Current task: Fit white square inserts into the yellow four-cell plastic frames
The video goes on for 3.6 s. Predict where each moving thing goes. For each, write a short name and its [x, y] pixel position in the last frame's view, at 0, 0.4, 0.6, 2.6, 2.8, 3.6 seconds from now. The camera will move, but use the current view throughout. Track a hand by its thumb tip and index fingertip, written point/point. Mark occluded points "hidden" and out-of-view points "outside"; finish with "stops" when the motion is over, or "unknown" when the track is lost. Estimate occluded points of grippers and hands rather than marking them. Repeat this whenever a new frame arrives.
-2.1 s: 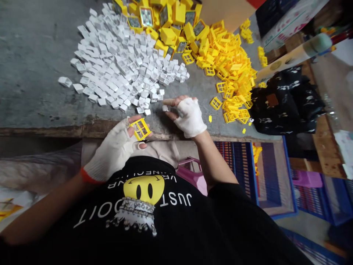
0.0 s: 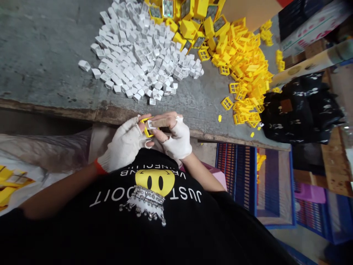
yellow four-cell frame: [146, 127] [145, 128] [145, 129] hidden hidden [152, 112]
right hand: [151, 129]/[146, 127] [149, 128]/[143, 125] [142, 131]/[142, 128] [160, 138]/[150, 137] [161, 135]/[149, 127] [190, 90]/[188, 76]

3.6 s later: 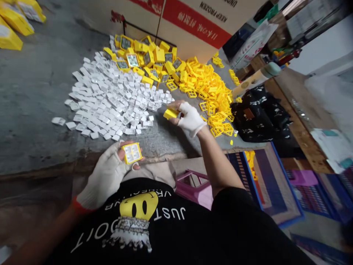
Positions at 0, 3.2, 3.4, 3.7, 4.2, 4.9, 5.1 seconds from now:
yellow four-cell frame: [172, 85] [162, 92] [138, 151] [129, 160] [131, 161] [134, 162] [138, 160]
white square insert: hidden hidden hidden [155, 121] [136, 157] [130, 157] [134, 155]
right hand: [166, 118]/[162, 107] [164, 99]/[163, 104] [149, 146]/[143, 145] [157, 127]/[154, 121] [138, 160]/[136, 157] [158, 132]/[159, 133] [164, 131]/[161, 131]

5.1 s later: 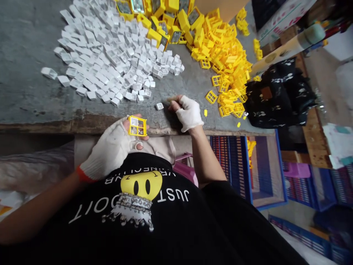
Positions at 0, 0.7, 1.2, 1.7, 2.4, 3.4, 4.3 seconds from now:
yellow four-cell frame: [137, 127] [137, 125] [131, 126] [129, 123] [127, 125] [133, 127] [131, 120]
white square insert: [134, 122] [133, 122] [126, 123] [124, 120] [121, 122] [129, 123] [127, 115]
white square insert: [159, 106] [145, 120] [137, 129] [134, 127] [132, 128] hidden [135, 124]
white square insert: hidden hidden hidden [150, 100] [125, 130] hidden [128, 124]
left hand: [132, 117]/[139, 117] [136, 120]/[136, 113] [128, 119]/[128, 116] [124, 115]/[127, 114] [120, 118]/[123, 118] [132, 122]/[130, 116] [128, 111]/[128, 108]
right hand: [168, 104]/[164, 103] [146, 126]/[142, 124] [143, 126]/[138, 123] [149, 105]/[148, 106] [144, 101]/[139, 98] unknown

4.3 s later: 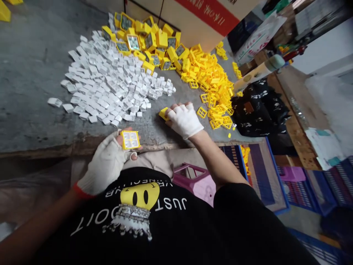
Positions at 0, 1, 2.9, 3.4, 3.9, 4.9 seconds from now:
yellow four-cell frame: [131, 140] [131, 148] hidden hidden hidden hidden
yellow four-cell frame: [202, 113] [202, 113] [193, 110] [135, 148] [123, 138] [120, 146]
yellow plastic housing: [164, 114] [142, 145] hidden hidden hidden hidden
white square insert: hidden hidden hidden hidden [148, 108] [121, 149]
left hand: [128, 132]/[128, 129] [131, 145]/[134, 136] unknown
right hand: [170, 118]/[167, 111] [137, 157]/[134, 137] [184, 114]/[186, 103] [125, 161]/[117, 139] [145, 111]/[142, 109] [140, 123]/[135, 119]

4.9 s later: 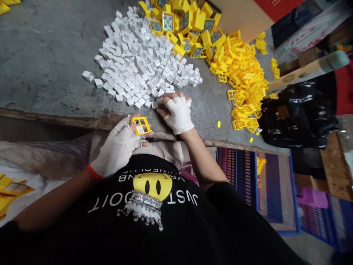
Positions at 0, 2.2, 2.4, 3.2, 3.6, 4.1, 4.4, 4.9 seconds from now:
yellow four-cell frame: [141, 125] [144, 131] [141, 128] [144, 117] [146, 110] [163, 128] [160, 132] [158, 133]
yellow plastic housing: [179, 51] [179, 51] [179, 51] [179, 51] [179, 46] [188, 105] [185, 103] [187, 109]
white square insert: [140, 130] [140, 134] [137, 131] [137, 126] [138, 122] [151, 131] [149, 132] [152, 134]
white square insert: hidden [161, 112] [162, 112] [149, 121] [142, 127] [152, 131] [151, 130] [157, 131]
left hand: [138, 120]/[138, 117] [140, 122]/[138, 124] [141, 124]/[139, 123] unknown
right hand: [160, 109]/[155, 105] [171, 118]/[158, 113] [170, 115]/[167, 108] [180, 75]/[174, 72] [182, 45]/[180, 40] [192, 111]/[192, 104] [181, 110]/[185, 94] [175, 116]/[175, 93]

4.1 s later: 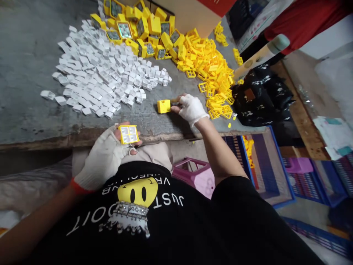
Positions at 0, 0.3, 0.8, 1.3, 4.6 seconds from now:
yellow plastic housing: [164, 106] [161, 105] [157, 110] [136, 137] hidden
left hand: [127, 128]/[127, 124] [123, 130]/[125, 127] [125, 127]/[128, 127] [128, 130]/[132, 129] [119, 128]/[125, 129]
right hand: [169, 110]/[168, 104] [158, 112]/[159, 96] [146, 119]/[144, 97] [137, 150]/[125, 127] [156, 106]/[155, 103]

